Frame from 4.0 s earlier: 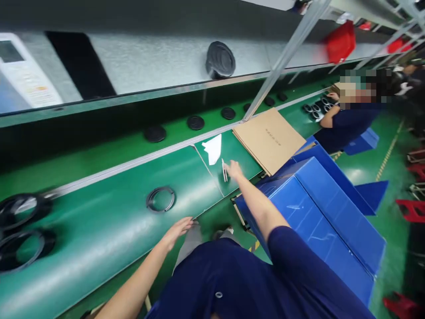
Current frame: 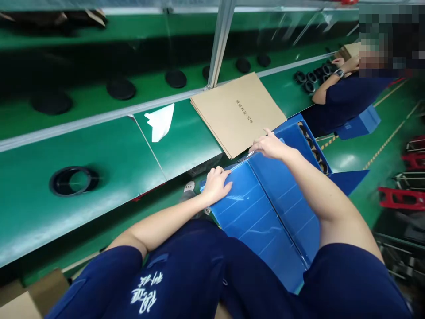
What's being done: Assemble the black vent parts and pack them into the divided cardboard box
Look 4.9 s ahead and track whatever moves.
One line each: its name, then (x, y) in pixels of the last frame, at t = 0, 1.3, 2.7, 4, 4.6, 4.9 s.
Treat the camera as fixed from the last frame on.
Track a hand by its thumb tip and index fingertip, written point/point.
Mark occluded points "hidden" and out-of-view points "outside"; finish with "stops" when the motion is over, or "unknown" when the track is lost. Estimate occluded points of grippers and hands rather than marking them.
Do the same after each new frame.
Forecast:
utility knife: (252, 153) hidden (254, 157) (200, 134) (185, 131) (185, 131)
blue corrugated plastic box with taped flaps: (269, 208) (266, 192) (263, 199) (267, 190) (278, 231) (284, 255)
left hand: (231, 182)/(231, 172) (225, 178)/(231, 175) (227, 181)/(229, 175) (202, 141)/(205, 137) (222, 159)/(222, 155) (237, 172)/(234, 167)

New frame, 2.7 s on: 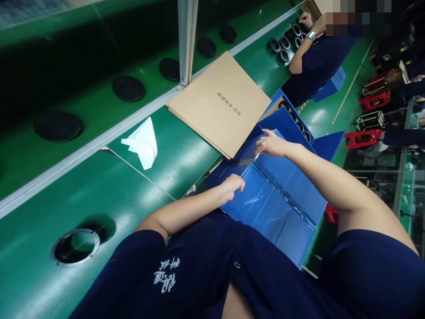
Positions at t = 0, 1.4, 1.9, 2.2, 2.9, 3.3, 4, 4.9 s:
utility knife: (257, 156) (195, 146) (177, 146) stops
blue corrugated plastic box with taped flaps: (279, 197) (286, 194) (299, 221) (306, 235) (293, 257) (295, 251) (308, 243) (307, 268)
left hand: (242, 190)/(242, 182) (204, 157)/(205, 151) (230, 169)/(228, 164) (252, 182)/(245, 175) (223, 246)/(249, 231) (243, 236)/(269, 227) (284, 239)/(291, 236) (315, 245)/(314, 225)
right hand: (262, 151)/(257, 157) (244, 160)/(242, 154) unknown

